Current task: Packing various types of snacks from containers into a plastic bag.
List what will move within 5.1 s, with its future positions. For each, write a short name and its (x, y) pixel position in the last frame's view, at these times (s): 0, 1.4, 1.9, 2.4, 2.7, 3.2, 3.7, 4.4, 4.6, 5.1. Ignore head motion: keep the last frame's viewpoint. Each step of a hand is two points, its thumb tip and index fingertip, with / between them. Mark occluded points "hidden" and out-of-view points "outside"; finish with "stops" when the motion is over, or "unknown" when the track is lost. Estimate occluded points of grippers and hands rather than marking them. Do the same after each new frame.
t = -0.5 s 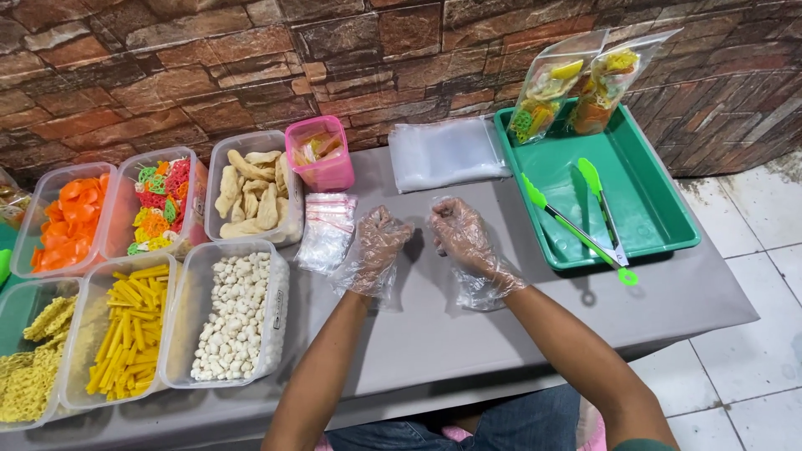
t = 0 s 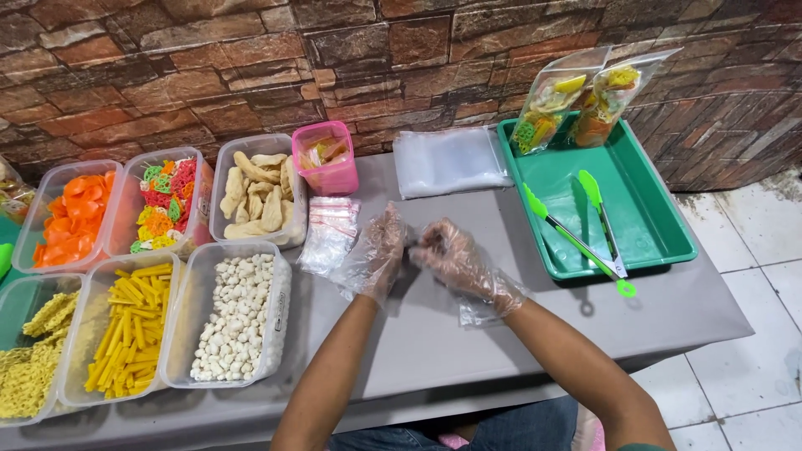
left hand: (398, 208)/(401, 234) (397, 225)/(406, 217) (400, 209)/(405, 203) (513, 307)/(474, 285) (478, 308)/(471, 305) (517, 301)/(495, 281) (477, 298)/(469, 288) (455, 256)/(451, 246) (406, 227)/(404, 218) (182, 199)/(190, 190)
right hand: (412, 253)/(422, 236) (387, 302)/(388, 294) (398, 272)/(399, 274) (480, 185)/(467, 168) (472, 186)/(451, 173) (455, 192)/(454, 192) (445, 208)/(461, 180) (454, 208)/(448, 200) (444, 196)/(443, 193) (438, 207)/(438, 211)

